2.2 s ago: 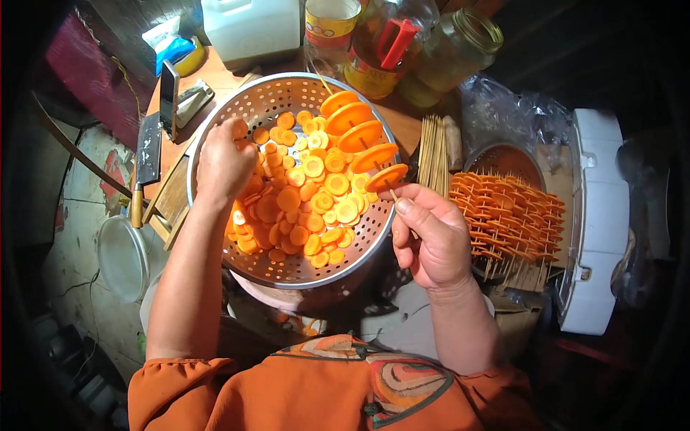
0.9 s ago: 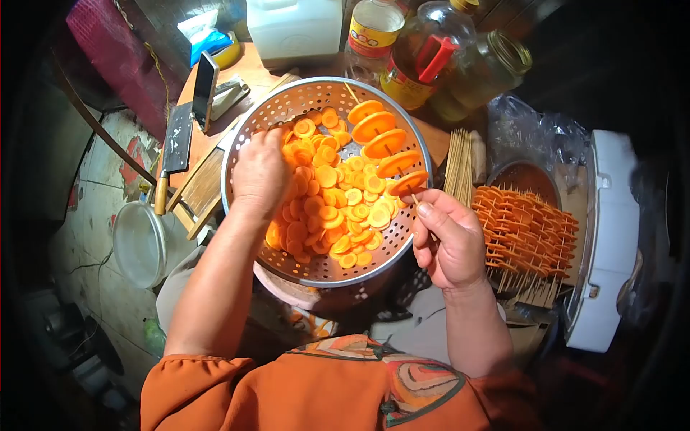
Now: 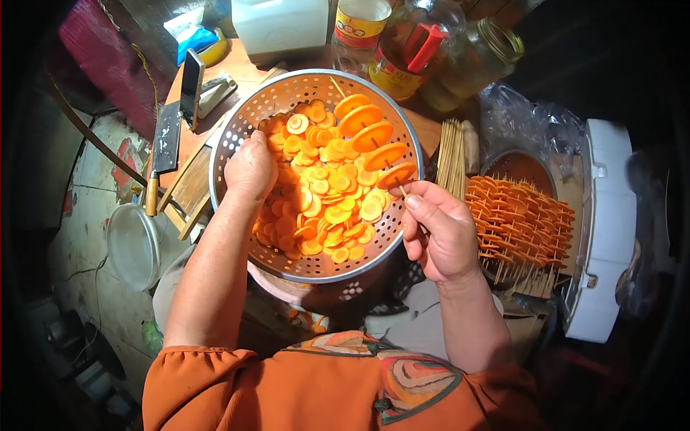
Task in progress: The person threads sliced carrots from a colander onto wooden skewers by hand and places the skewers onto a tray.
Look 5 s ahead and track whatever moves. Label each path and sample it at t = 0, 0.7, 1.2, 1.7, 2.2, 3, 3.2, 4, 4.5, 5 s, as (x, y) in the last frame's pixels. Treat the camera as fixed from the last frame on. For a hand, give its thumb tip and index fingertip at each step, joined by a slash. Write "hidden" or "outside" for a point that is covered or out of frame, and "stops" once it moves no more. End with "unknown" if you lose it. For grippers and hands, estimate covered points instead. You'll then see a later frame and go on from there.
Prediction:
wooden skewer with carrot slices: (372, 138) (364, 143) (364, 146) (361, 148) (362, 149) (366, 148) (364, 146) (328, 175) (332, 171) (338, 164)
round carrot slice: hidden hidden hidden hidden hidden hidden (272, 145) (276, 113) (292, 114) (305, 120)
left hand: (264, 163)/(259, 146) (285, 176)/(284, 164) (282, 174)/(281, 168) (314, 161)/(301, 160) (290, 152)/(291, 149) (261, 171)/(266, 166) (279, 155)/(274, 140) (271, 118)/(265, 111) (284, 119)/(279, 114) (286, 122)/(285, 112)
right hand: (414, 195)/(398, 192) (408, 201)/(393, 198) (407, 202)/(392, 200) (404, 203)/(389, 202) (407, 206)/(392, 204) (410, 205)/(395, 203) (408, 205)/(392, 203) (381, 227)/(368, 226) (378, 226)/(366, 225) (385, 216)/(372, 216)

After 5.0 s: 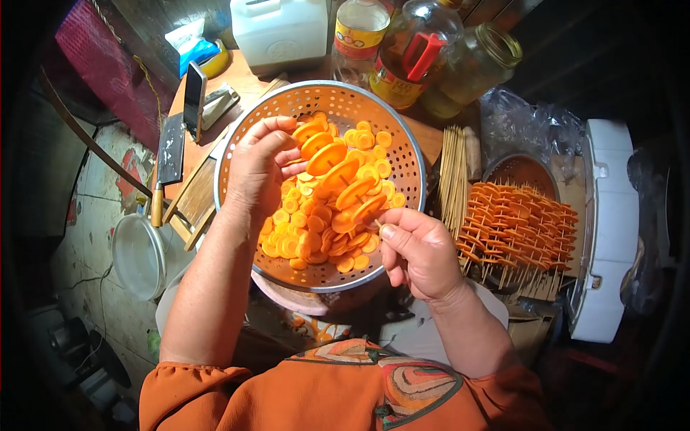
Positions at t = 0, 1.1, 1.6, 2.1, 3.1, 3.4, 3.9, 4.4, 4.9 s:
wooden skewer with carrot slices: (341, 176) (335, 184) (329, 185) (336, 185) (340, 171) (434, 139) (570, 233) (562, 240) (557, 239)
round carrot slice: (307, 133) (301, 147) (295, 147) (304, 143) (314, 131) (418, 87) (579, 204) hidden hidden
round carrot slice: hidden (281, 124) (276, 123) (294, 126) (301, 115) (412, 65) (582, 192) hidden hidden
left hand: (289, 135)/(287, 125) (277, 130)/(270, 121) (271, 129)/(267, 123) (282, 129)/(280, 125) (261, 133)/(269, 113) (279, 215)/(282, 170) (323, 236)/(329, 215) (330, 233)/(333, 214) (328, 233)/(329, 214)
right hand: (388, 226)/(375, 226) (384, 235)/(372, 233) (381, 237)/(368, 234) (380, 239)/(369, 237) (396, 242)/(383, 246) (462, 236)/(445, 233) (557, 280)/(553, 268) (554, 276)/(552, 270) (548, 274)/(544, 271)

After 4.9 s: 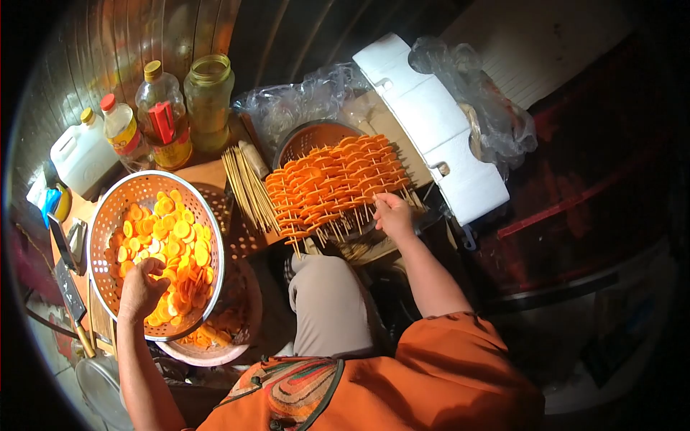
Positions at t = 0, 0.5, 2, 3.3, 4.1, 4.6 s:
bunch of bare wooden skewers: hidden (249, 188) (244, 186) (146, 227) (134, 249) (134, 248)
single wooden skewer: hidden hidden hidden (147, 241) (140, 266) (139, 265)
large carrot slice: hidden hidden hidden (135, 246) (108, 254) (108, 248)
left hand: (165, 283)/(160, 270) (167, 284)/(162, 270) (159, 285)/(153, 271) (126, 247)/(131, 250) (107, 257)/(109, 255) (109, 255)/(108, 252)
right hand: (376, 199)/(373, 199) (362, 205)/(361, 202) (248, 201)/(259, 198) (182, 251)/(190, 259) (174, 272)/(181, 277) (175, 271)/(180, 274)

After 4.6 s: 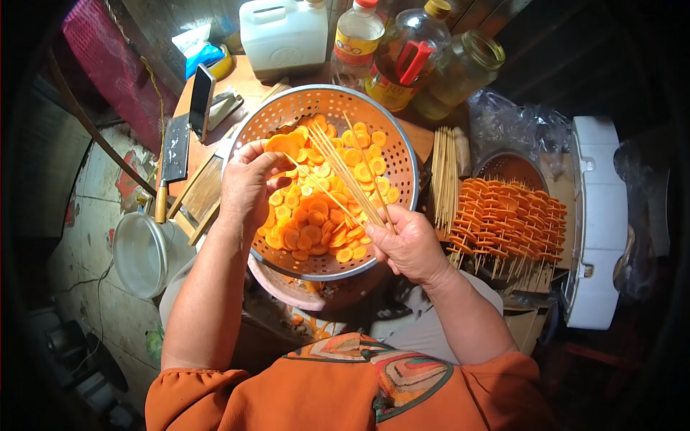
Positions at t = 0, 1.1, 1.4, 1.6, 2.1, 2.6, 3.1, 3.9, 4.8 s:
bunch of bare wooden skewers: (347, 178) (343, 174) (360, 162) (358, 166) (381, 164) (370, 166) (359, 172) (374, 165) (392, 158)
single wooden skewer: (322, 191) (319, 180) (325, 170) (324, 171) (343, 160) (324, 179) (306, 188) (328, 170) (342, 166)
large carrot slice: (282, 147) (319, 170) (352, 200) (348, 201) (360, 187) (347, 201) (339, 217) (351, 198) (362, 190)
round carrot slice: hidden hidden hidden hidden hidden hidden (263, 143) (340, 185) (353, 177)
left hand: (280, 155)/(278, 149) (314, 178)/(310, 169) (345, 213)/(344, 200) (344, 213)/(345, 194) (306, 229)/(298, 225) (314, 223)/(308, 221) (259, 148)/(255, 141) (336, 189)/(330, 184) (311, 212)/(320, 194)
right hand: (370, 226)/(370, 232) (356, 220)/(355, 227) (360, 214)/(356, 216) (359, 214)/(354, 214) (376, 206)/(366, 202) (367, 218)/(358, 215) (362, 235)/(352, 227) (367, 219)/(359, 214) (381, 209)/(370, 203)

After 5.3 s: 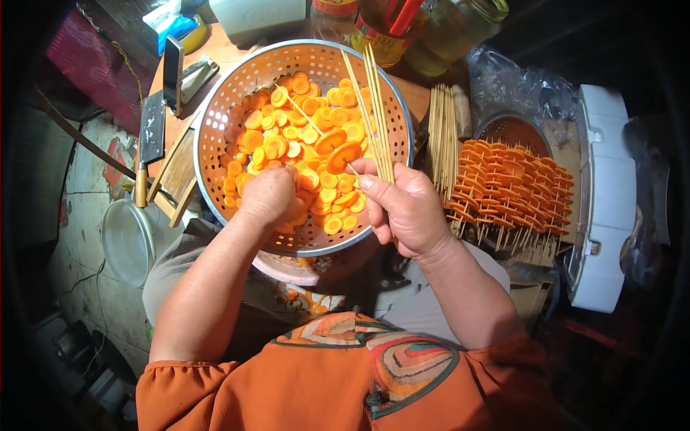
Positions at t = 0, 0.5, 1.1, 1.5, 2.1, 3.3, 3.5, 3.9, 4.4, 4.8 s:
bunch of bare wooden skewers: (377, 116) (358, 131) (358, 131) (368, 122) (390, 110) (374, 132) (376, 125) (370, 123) (378, 119) (378, 121)
single wooden skewer: (318, 129) (293, 154) (299, 155) (305, 134) (325, 118) (310, 150) (316, 140) stops
large carrot slice: (344, 157) (331, 182) (331, 182) (337, 168) (352, 149) (343, 180) (343, 169) stops
round carrot slice: (331, 141) (313, 169) (314, 168) (323, 150) (340, 133) (328, 165) (330, 153) (322, 151) (330, 145) (329, 150)
round carrot slice: hidden (240, 107) (256, 112) (311, 135) (328, 119) (313, 154) (317, 140) stops
round carrot slice: hidden hidden hidden hidden hidden (261, 102) (304, 119) (301, 122) stops
left hand: (300, 199)/(290, 191) (238, 114)/(232, 110) (250, 118)/(247, 114) (299, 143)/(293, 135) (336, 196)/(332, 182) (259, 106)/(255, 101) (292, 121)/(289, 118) (292, 126)/(286, 123) (302, 195)/(294, 182) (304, 190)/(296, 177)
right hand: (368, 177)/(355, 173) (357, 201)/(345, 195) (357, 203)/(346, 195) (359, 187)/(349, 181) (377, 171)/(364, 164) (369, 201)/(358, 192) (367, 192)/(356, 184) (361, 188)/(350, 182) (370, 181)/(357, 177) (368, 183)/(354, 179)

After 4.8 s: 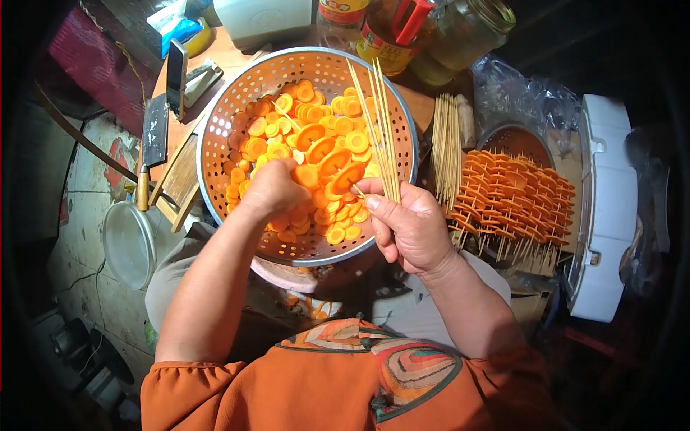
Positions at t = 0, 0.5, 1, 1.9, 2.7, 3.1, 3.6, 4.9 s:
bunch of bare wooden skewers: (384, 135) (371, 143) (374, 143) hidden (373, 139) (363, 146) stops
single wooden skewer: (320, 150) (304, 166) (306, 164) hidden (309, 155) (298, 171) stops
large carrot slice: (347, 178) (341, 196) (343, 195) hidden (337, 185) (332, 199) stops
round carrot slice: (334, 163) (324, 181) (326, 180) hidden (323, 169) (315, 184) stops
round carrot slice: (320, 150) (309, 169) (311, 168) hidden (310, 156) (300, 172) stops
round carrot slice: (309, 137) (295, 156) (297, 154) hidden (299, 143) (287, 158) stops
round carrot slice: (305, 176) (250, 115) (252, 111) (292, 125) (286, 133) (274, 148) stops
round carrot slice: hidden hidden hidden hidden hidden (246, 119) (253, 123) (269, 135)
left hand: (307, 200)/(300, 187) (244, 119)/(239, 120) (246, 116)/(242, 117) (279, 127)/(279, 125) (266, 184)/(261, 178) (240, 124)/(236, 118) (244, 123)/(241, 122) (266, 154)/(262, 151)
right hand: (373, 197)/(359, 192) (368, 214)/(355, 208) (371, 214)/(358, 207) unknown

